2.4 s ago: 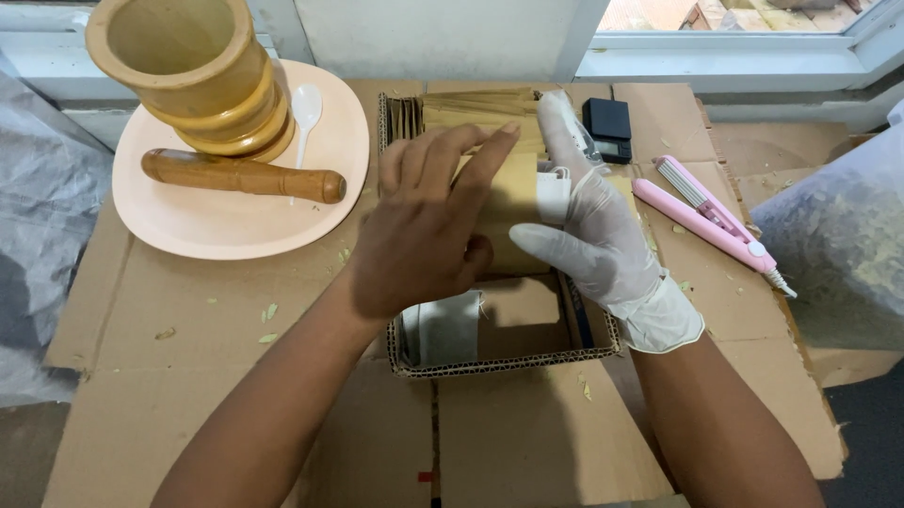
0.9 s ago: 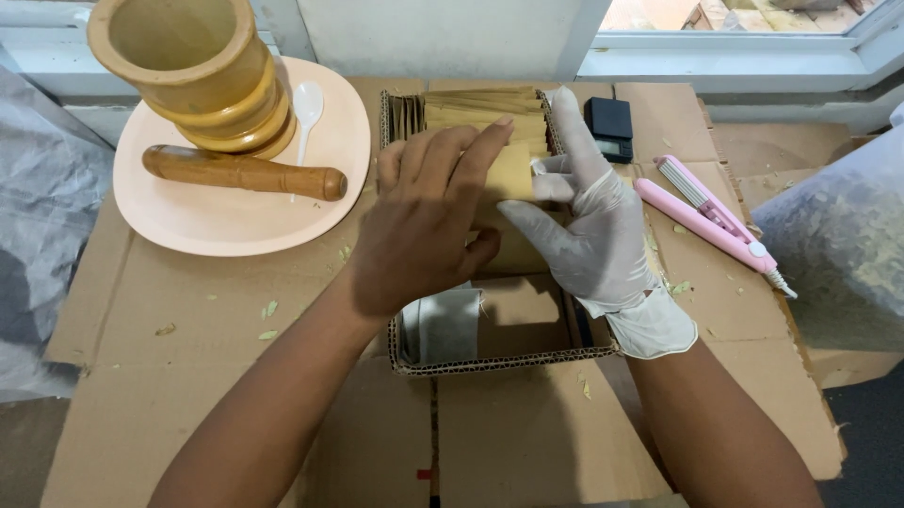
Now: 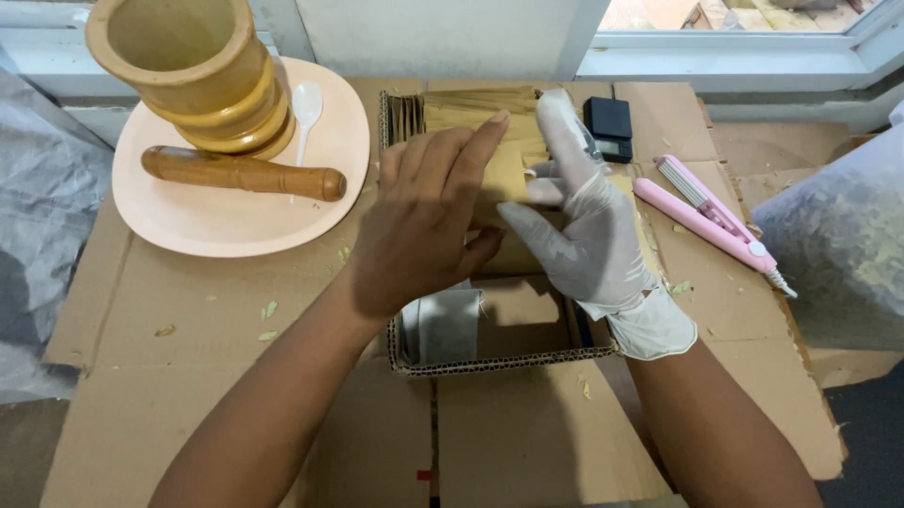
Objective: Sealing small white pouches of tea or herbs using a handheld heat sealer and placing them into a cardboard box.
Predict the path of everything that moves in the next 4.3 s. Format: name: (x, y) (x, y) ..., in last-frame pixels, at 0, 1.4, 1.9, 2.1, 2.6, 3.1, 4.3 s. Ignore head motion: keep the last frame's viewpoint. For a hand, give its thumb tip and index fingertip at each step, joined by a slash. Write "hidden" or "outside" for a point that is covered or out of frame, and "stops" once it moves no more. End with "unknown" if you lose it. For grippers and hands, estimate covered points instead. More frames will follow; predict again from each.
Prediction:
brown kraft paper pouch: (496, 200) (499, 196) (495, 191) (493, 189) stops
left hand: (498, 224)/(495, 124) (490, 222)/(488, 118) (495, 225)/(484, 116) (494, 223)/(482, 115) (495, 223)/(478, 121) (507, 221)/(481, 126) (525, 213)/(459, 121)
right hand: (505, 205)/(552, 104) (505, 203)/(560, 97) (534, 192)/(617, 99) (526, 191)/(577, 116) (515, 200)/(548, 136) (517, 203)/(558, 140) (521, 199)/(596, 110)

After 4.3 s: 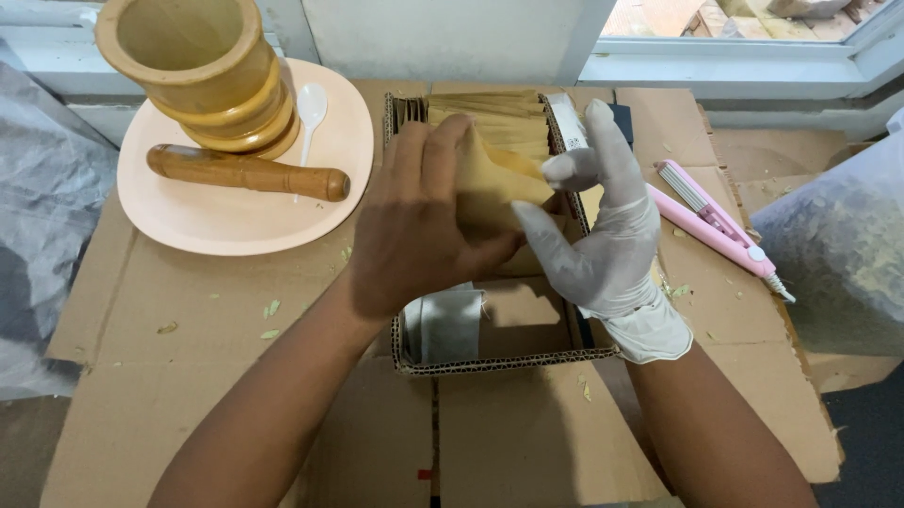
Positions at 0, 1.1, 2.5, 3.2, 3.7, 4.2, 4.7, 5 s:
brown kraft paper pouch: (492, 190) (527, 208) (505, 226) (508, 227) (506, 228) (505, 226) stops
left hand: (529, 215)/(465, 124) (495, 188)/(475, 130) (490, 201)/(486, 151) (490, 212)/(486, 178) (483, 199)/(481, 188) (484, 234)/(471, 199) (497, 226)/(473, 189) (497, 226)/(477, 183)
right hand: (525, 201)/(601, 115) (585, 171)/(621, 103) (536, 189)/(540, 181) (527, 202)/(531, 163) (523, 231)/(521, 167) (528, 223)/(542, 196) (520, 224)/(528, 163) (520, 220)/(530, 166)

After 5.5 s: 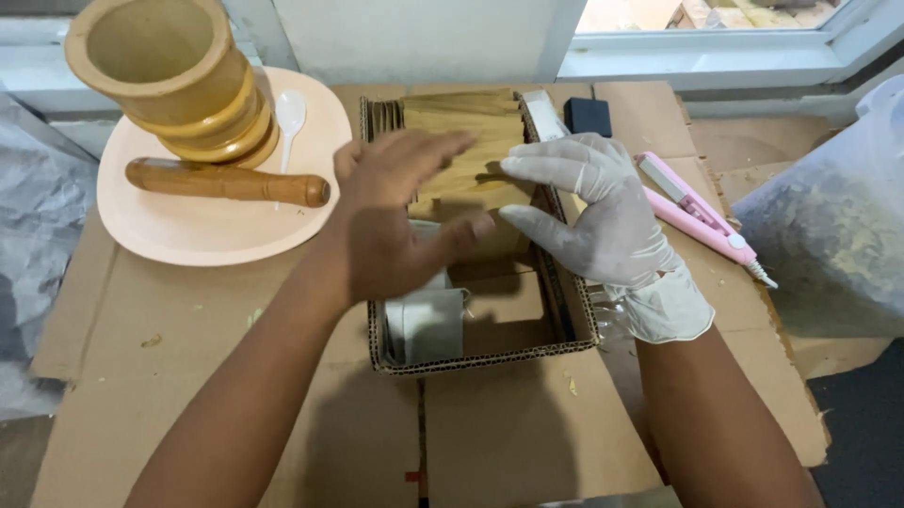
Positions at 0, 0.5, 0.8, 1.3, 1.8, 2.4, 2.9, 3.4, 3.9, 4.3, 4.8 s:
pink handheld heat sealer: (686, 213) (686, 213) (686, 213) (690, 209) (688, 196) (642, 182) (554, 165) (545, 176) (540, 184) stops
left hand: (488, 220)/(480, 133) (579, 242)/(551, 145) (638, 227)/(638, 159) (666, 246)/(639, 241) (665, 244)/(651, 200) (502, 234)/(487, 144) (461, 222)/(437, 154) (460, 206)/(437, 189) (458, 206)/(435, 166) (471, 220)/(448, 172) (470, 212)/(448, 208)
right hand: (503, 210)/(504, 168) (597, 210)/(607, 158) (662, 180)/(674, 156) (666, 220)/(683, 184) (677, 202)/(687, 178) (602, 211)/(631, 135) (516, 201)/(529, 131) (504, 206)/(523, 139) (502, 217)/(515, 148) (501, 213)/(508, 166) (503, 212)/(511, 169)

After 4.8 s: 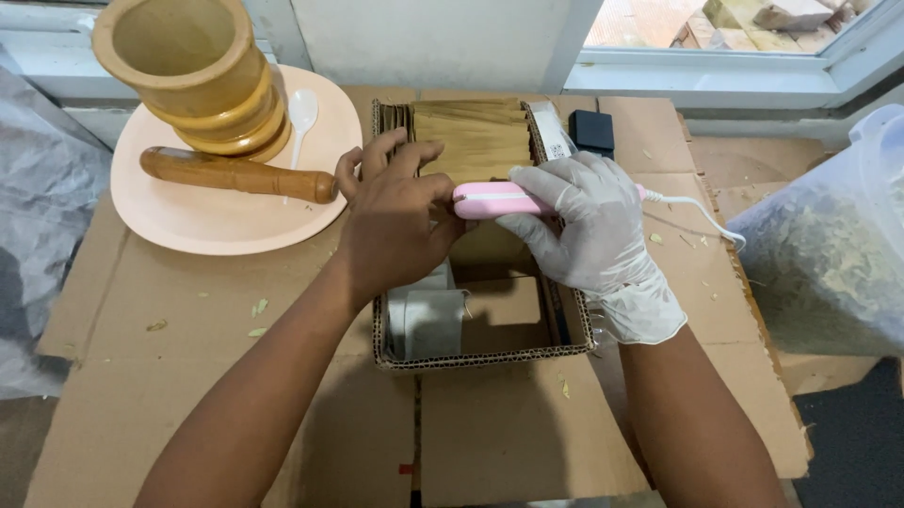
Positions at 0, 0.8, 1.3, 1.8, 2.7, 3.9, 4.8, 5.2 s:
left hand: (471, 215)/(449, 209) (478, 223)/(446, 214) (476, 217)/(444, 216) (471, 221)/(450, 218) (472, 227)/(452, 223) (482, 221)/(463, 196) (506, 222)/(485, 208) (485, 234)/(485, 199)
right hand: (503, 215)/(512, 174) (493, 213)/(509, 184) (497, 211)/(515, 192) (499, 228)/(514, 172) (503, 216)/(518, 191) (503, 213)/(520, 202) stops

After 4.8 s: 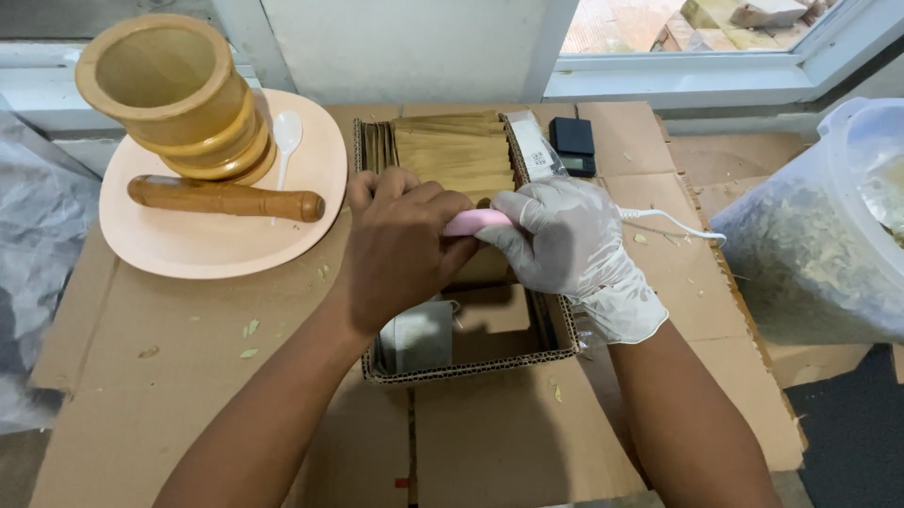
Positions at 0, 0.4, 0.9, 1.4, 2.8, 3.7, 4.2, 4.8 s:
left hand: (486, 231)/(464, 219) (467, 244)/(464, 210) (477, 225)/(449, 229) (473, 223)/(446, 230) (483, 250)/(447, 228) (472, 234)/(443, 226) (475, 231)/(442, 228) (485, 246)/(458, 193)
right hand: (480, 226)/(496, 216) (484, 224)/(501, 212) (487, 224)/(495, 208) (535, 201)/(523, 157) (527, 177)/(545, 218) (528, 181)/(546, 218) (528, 179)/(551, 216) (537, 175)/(554, 214)

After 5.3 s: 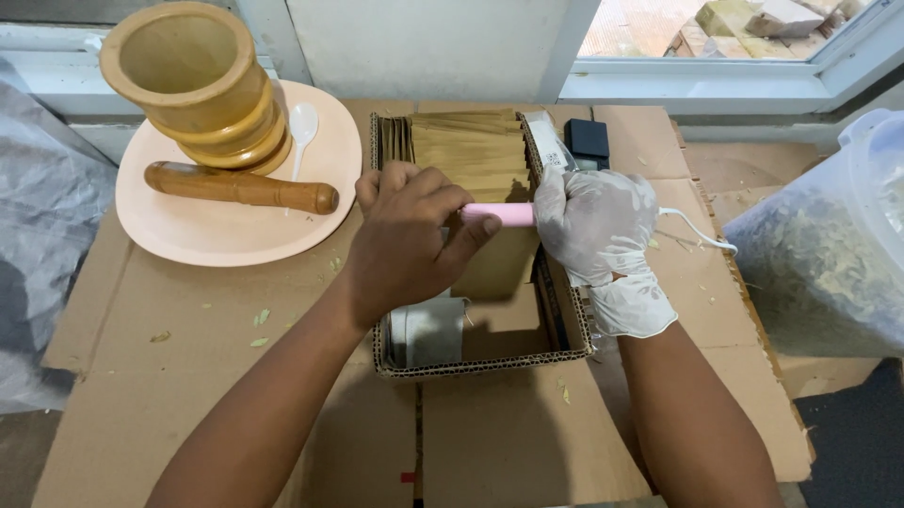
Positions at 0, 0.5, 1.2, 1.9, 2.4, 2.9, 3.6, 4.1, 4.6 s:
pink handheld heat sealer: (545, 214) (545, 217) (548, 220) (545, 220) (544, 207) (563, 194) (557, 206) (527, 203) (524, 194)
left hand: (501, 225)/(465, 222) (500, 223)/(458, 230) (503, 228)/(462, 236) (490, 258)/(471, 187) (469, 236)/(463, 176) (472, 239)/(464, 171) (510, 250)/(486, 159) (453, 224)/(461, 140) (473, 209)/(457, 125)
right hand: (549, 179)/(566, 214) (555, 173)/(565, 210) (553, 173)/(562, 169) (546, 174)/(560, 193) (550, 172)/(551, 200) (580, 147)/(580, 148) (574, 171)/(566, 159) (511, 230)/(531, 170) (498, 223)/(530, 167)

